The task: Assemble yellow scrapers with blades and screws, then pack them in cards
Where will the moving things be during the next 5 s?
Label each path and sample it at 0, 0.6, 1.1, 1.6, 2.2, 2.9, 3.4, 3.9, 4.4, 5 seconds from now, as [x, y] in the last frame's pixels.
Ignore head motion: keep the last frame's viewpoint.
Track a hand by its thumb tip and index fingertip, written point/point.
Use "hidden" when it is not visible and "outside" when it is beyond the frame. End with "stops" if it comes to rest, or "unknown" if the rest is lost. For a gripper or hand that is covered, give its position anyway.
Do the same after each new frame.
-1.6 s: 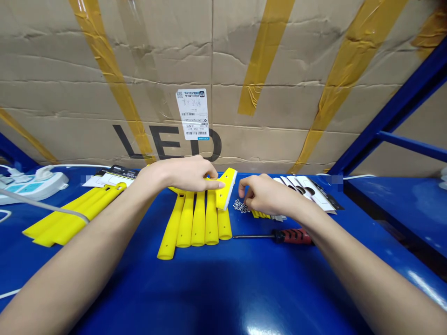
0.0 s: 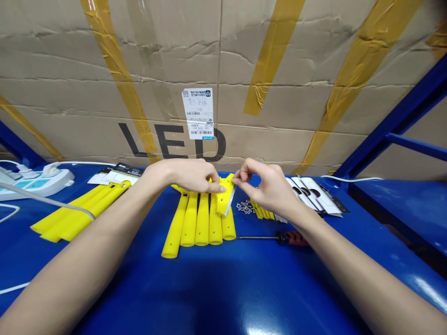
yellow scraper with metal blade: [223, 194] [223, 189] [221, 192] [222, 193] [223, 190] [222, 187] [235, 189] [241, 185] [232, 187] [202, 189]
left hand: [225, 191]/[207, 195] [224, 186]/[207, 193] [222, 190]/[203, 193] [223, 191]/[205, 194] [224, 188]/[209, 193] [221, 187]/[209, 192] [236, 189]/[216, 193] [207, 190]/[237, 190] [192, 194]/[237, 199] [223, 182]/[228, 172]
right hand: [240, 180]/[246, 183] [245, 183]/[244, 183] [248, 199]/[248, 200] [246, 199]/[243, 199] [235, 189]/[244, 195] [235, 189]/[239, 193] [236, 189]/[239, 191] [242, 192]/[245, 187] [241, 194]/[245, 189] [257, 191]/[251, 190]

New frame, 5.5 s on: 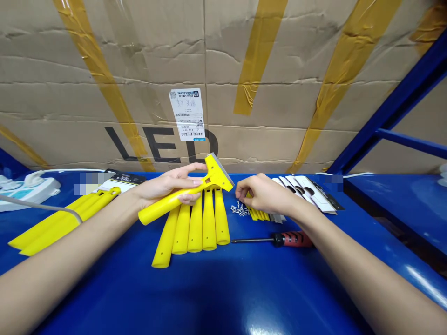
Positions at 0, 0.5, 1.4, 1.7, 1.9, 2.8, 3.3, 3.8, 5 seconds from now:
yellow scraper with metal blade: [187, 193] [182, 197] [186, 195] [190, 198] [189, 198] [193, 204] [193, 205] [193, 207] [188, 196]
left hand: [203, 185]/[213, 170] [193, 189]/[210, 171] [203, 186]/[212, 173] [208, 189]/[218, 174] [209, 187]/[218, 172] [214, 193]/[223, 182] [216, 198]/[223, 187] [218, 199]/[222, 188] [209, 184]/[213, 171]
right hand: [246, 200]/[238, 201] [245, 202]/[238, 203] [244, 186]/[238, 182] [244, 185]/[242, 185] [237, 181]/[246, 184] [227, 177]/[226, 177] [224, 182]/[233, 175] [223, 187]/[231, 173] [242, 203]/[240, 202]

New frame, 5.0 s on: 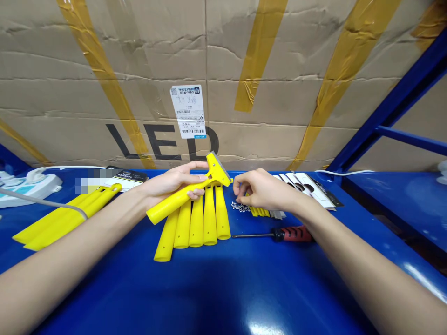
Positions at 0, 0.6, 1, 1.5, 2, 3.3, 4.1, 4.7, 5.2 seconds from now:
right hand: [243, 199]/[240, 198] [243, 203]/[235, 201] [235, 186]/[229, 187] [227, 186]/[228, 186] [227, 189]/[229, 187] [228, 187]/[230, 172] [228, 188]/[234, 180] [229, 189]/[233, 178] [240, 171]/[249, 167]

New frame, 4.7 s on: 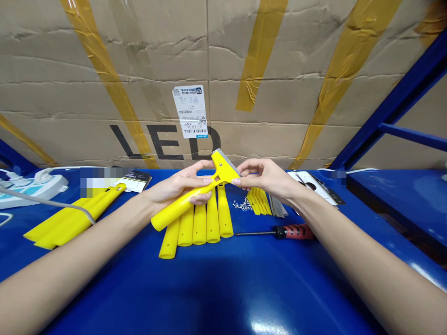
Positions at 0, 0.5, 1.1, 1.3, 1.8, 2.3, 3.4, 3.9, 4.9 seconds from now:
yellow scraper with metal blade: [195, 195] [197, 194] [206, 196] [206, 195] [194, 199] [185, 210] [195, 212] [193, 215] [197, 217]
red and black screwdriver: [282, 232] [282, 232] [282, 232] [285, 232] [284, 185] [268, 191] [269, 182] stops
left hand: [215, 181]/[220, 169] [215, 180]/[221, 165] [228, 183]/[230, 168] [227, 183]/[231, 168] [213, 183]/[214, 168] [209, 191]/[208, 177] [219, 191]/[212, 178] stops
right hand: [231, 187]/[235, 177] [242, 169]/[251, 166] [284, 224]/[288, 221] [292, 243]/[286, 227] [294, 188]/[287, 203] [275, 195]/[272, 187] [302, 177]/[297, 176] [303, 175]/[301, 168] [307, 171]/[304, 170]

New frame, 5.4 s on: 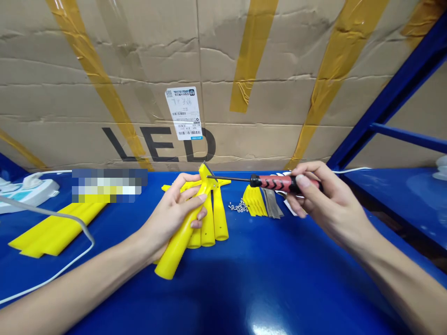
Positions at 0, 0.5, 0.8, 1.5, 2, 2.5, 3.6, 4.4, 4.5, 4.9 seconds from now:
red and black screwdriver: [261, 181] [263, 184] [261, 185] [262, 184] [259, 182] [258, 182] [271, 182] [276, 187] [275, 188] [271, 189]
right hand: [297, 177]/[295, 176] [300, 171]/[296, 177] [299, 173]/[296, 179] [300, 172]/[297, 177] [293, 183]/[294, 175] [289, 183]/[289, 180] [291, 176]/[292, 184] [294, 186]/[301, 181] [293, 186]/[300, 181] [289, 188]/[295, 184]

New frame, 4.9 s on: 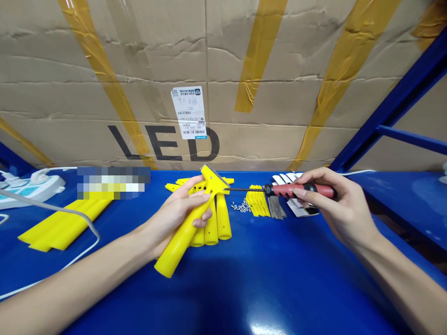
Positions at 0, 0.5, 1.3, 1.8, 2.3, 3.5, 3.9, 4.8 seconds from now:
red and black screwdriver: [275, 190] [266, 187] [262, 188] [263, 188] [265, 185] [265, 187] stops
left hand: [214, 194]/[215, 180] [217, 193]/[212, 175] [218, 192]/[207, 173] [218, 190]/[208, 171] [219, 191]/[211, 172] [222, 193]/[212, 177] [221, 192]/[211, 174] [224, 194]/[214, 176]
right hand: [293, 189]/[299, 185] [296, 182]/[293, 176] [290, 176]/[290, 182] [290, 175]/[288, 182] [296, 180]/[293, 174] [289, 195]/[289, 176] [291, 183]/[288, 177] [295, 176]/[293, 181]

